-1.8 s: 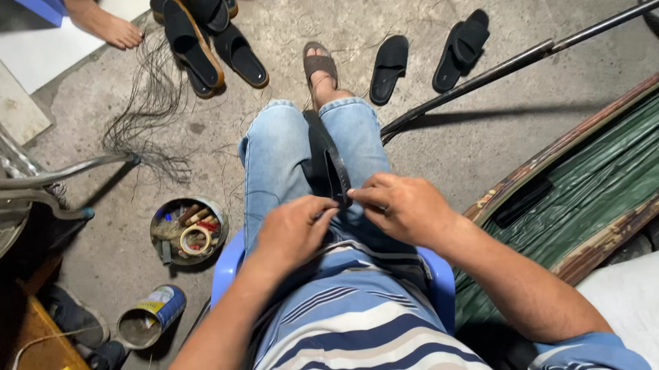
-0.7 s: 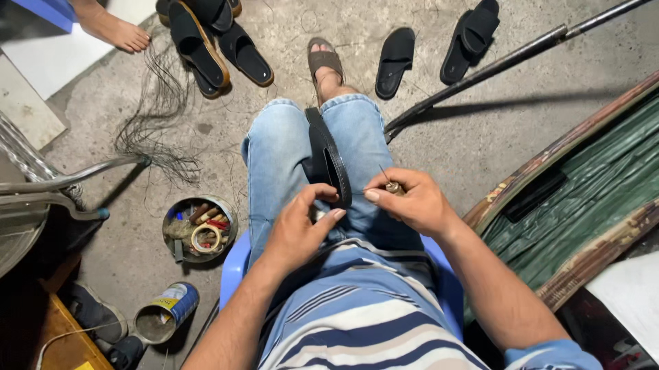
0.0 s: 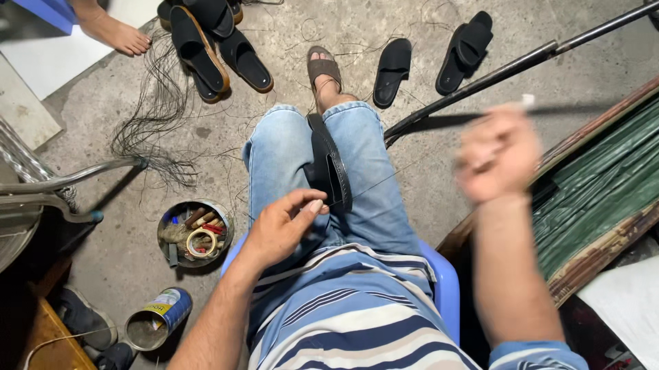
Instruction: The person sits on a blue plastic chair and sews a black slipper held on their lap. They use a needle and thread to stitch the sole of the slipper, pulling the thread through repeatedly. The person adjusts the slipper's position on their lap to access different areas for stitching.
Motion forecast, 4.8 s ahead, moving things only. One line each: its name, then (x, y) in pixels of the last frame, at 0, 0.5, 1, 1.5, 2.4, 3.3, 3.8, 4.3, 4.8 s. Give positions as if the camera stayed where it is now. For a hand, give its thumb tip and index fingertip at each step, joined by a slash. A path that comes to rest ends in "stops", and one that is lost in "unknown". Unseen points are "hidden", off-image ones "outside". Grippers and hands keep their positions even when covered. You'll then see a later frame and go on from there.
wooden-handled sewing awl: (502, 139) (385, 193) (390, 196) (384, 207) (377, 197) (378, 208) (403, 201) (361, 209) (504, 145)
black sewing thread: (383, 185) (375, 183) (367, 181) (284, 198) (277, 201) hidden hidden (263, 213) (363, 200)
left hand: (317, 206)/(326, 197) (315, 259)/(328, 267) (335, 210)/(337, 183) (188, 184)/(165, 174) (353, 204)/(350, 201) (333, 205)/(329, 188) (338, 202)/(349, 182) (333, 222)/(328, 193) (330, 211)/(337, 203)
right hand: (491, 116)/(503, 122) (362, 196)/(359, 195) (370, 203)/(371, 204) (373, 208)/(354, 197) (368, 200)/(364, 197) (363, 208)/(354, 201) (383, 214)/(372, 185) (349, 212)/(340, 206) (516, 107)/(517, 96)

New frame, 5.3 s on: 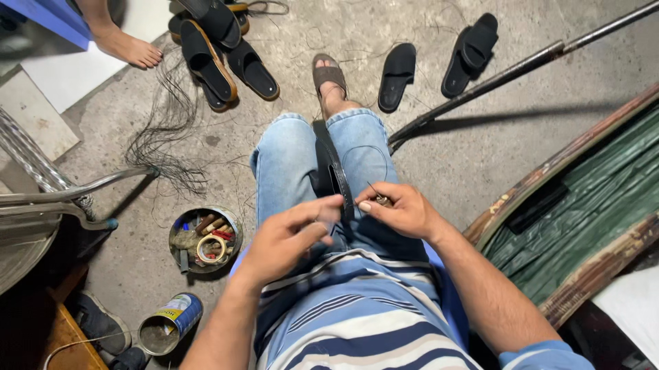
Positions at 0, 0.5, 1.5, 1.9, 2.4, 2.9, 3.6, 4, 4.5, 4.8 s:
wooden-handled sewing awl: (382, 198) (394, 195) (378, 205) (376, 207) (369, 205) (371, 223) (406, 220) (383, 207) (358, 226) (457, 181)
black sewing thread: (375, 153) (371, 154) (266, 217) (269, 219) (273, 220) (262, 224) (373, 218) (362, 215) (339, 228) (393, 184)
left hand: (323, 228)/(338, 220) (333, 210)/(332, 186) (347, 212)/(345, 209) (345, 212)/(343, 207) (351, 209)/(351, 206) (340, 228)/(345, 224) (341, 224)/(359, 200) (335, 237)/(335, 211) (339, 239)/(328, 201) (321, 221)/(326, 213)
right hand: (364, 206)/(359, 204) (375, 206)/(378, 208) (374, 207)/(356, 200) (374, 207)/(355, 202) (364, 210)/(361, 203) (357, 222)/(347, 215) (392, 228)/(378, 202) (371, 211)/(367, 219) (351, 227)/(338, 220) (454, 150)/(458, 156)

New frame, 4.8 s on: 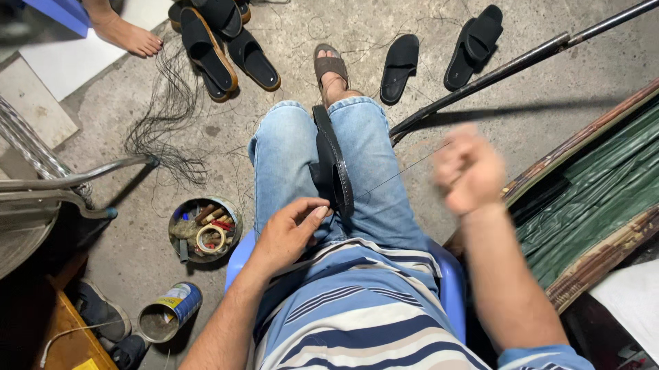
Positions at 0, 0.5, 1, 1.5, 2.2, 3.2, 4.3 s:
wooden-handled sewing awl: (459, 172) (384, 194) (389, 199) (391, 202) hidden (377, 215) (378, 215)
black sewing thread: (395, 175) (360, 197) (361, 202) (294, 195) (284, 200) (266, 211) (270, 213)
left hand: (323, 211)/(328, 204) (326, 275)/(341, 282) (335, 213)/(340, 192) (211, 196)/(209, 189) (353, 210)/(350, 207) (339, 213)/(347, 205) (338, 230)/(335, 203)
right hand: (458, 141)/(461, 147) (365, 200)/(361, 198) (369, 204)/(365, 204) (380, 205)/(362, 191) (369, 210)/(359, 206) (369, 217)/(356, 208) (359, 215)/(347, 215)

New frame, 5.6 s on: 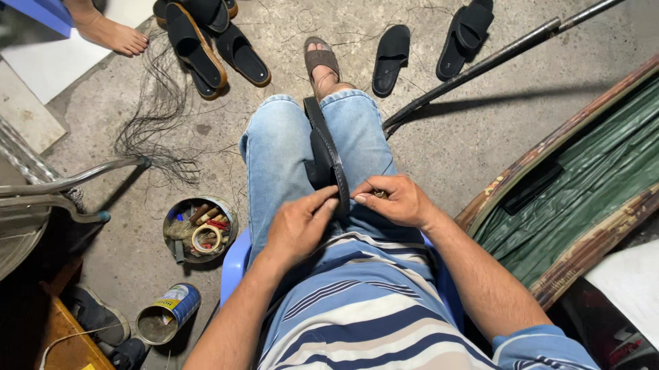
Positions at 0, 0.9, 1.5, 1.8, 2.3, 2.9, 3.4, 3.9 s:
wooden-handled sewing awl: (379, 193) (380, 198) (371, 197) (366, 197) (364, 212) (423, 199) (383, 192) (345, 208)
black sewing thread: (360, 180) (276, 180) (274, 207) (271, 206) (317, 199) (376, 190) (266, 218) (323, 211)
left hand: (334, 203)/(338, 188) (321, 207)/(318, 191) (348, 207)/(348, 203) (347, 203)/(349, 199) (329, 221)/(331, 223) (339, 202)/(354, 184) (339, 220)/(333, 199) (329, 210)/(322, 190)
right hand: (356, 197)/(351, 195) (366, 200)/(352, 193) (367, 206)/(356, 203) (360, 198)/(355, 195) (358, 213)/(347, 204) (421, 207)/(400, 188) (364, 195)/(365, 203) (337, 212)/(331, 205)

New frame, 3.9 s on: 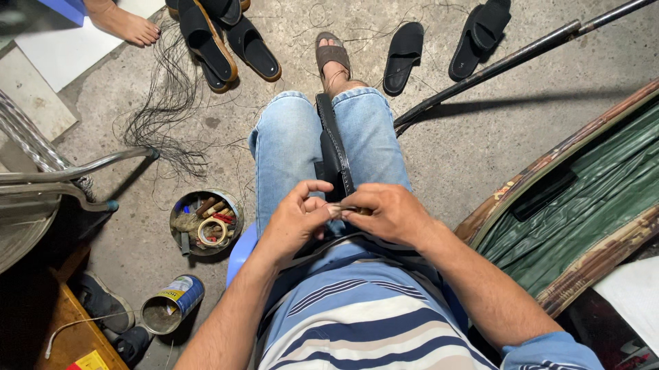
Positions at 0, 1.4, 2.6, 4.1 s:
wooden-handled sewing awl: (353, 209) (392, 193) hidden (372, 225)
black sewing thread: (332, 211) (365, 191) (280, 204) (265, 228)
left hand: (337, 210)/(331, 190) (342, 207)/(349, 192) (354, 208)/(351, 206) (344, 227)/(337, 215)
right hand: (345, 213)/(340, 206) (369, 201)/(364, 199) (375, 209)/(361, 205) (365, 225)/(355, 214)

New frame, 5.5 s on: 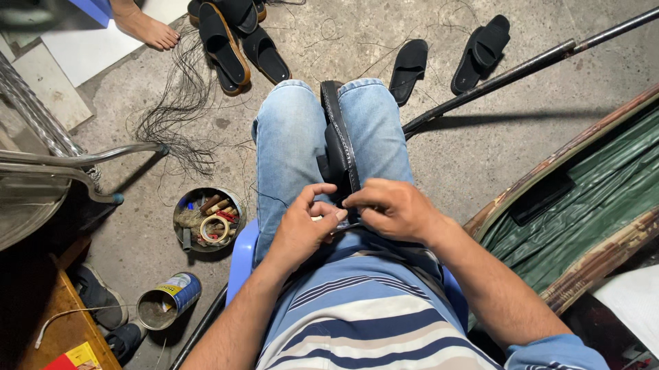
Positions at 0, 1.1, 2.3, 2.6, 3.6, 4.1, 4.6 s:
wooden-handled sewing awl: (371, 209) (393, 190) (397, 177) (386, 214) (380, 196) stops
black sewing thread: (272, 198) (382, 126) (375, 129) (381, 140) (278, 194) (278, 198) (339, 201)
left hand: (340, 215)/(334, 190) (333, 240)/(339, 251) (311, 205)/(317, 186) (356, 218)/(367, 203) (353, 199)/(347, 197) (355, 199)/(354, 196) (330, 214)/(326, 213)
right hand: (357, 210)/(348, 203) (374, 196)/(369, 193) (382, 183)/(374, 180) (369, 229)/(365, 225) (377, 194)/(362, 191) (374, 200)/(360, 191) (377, 200)/(363, 193)

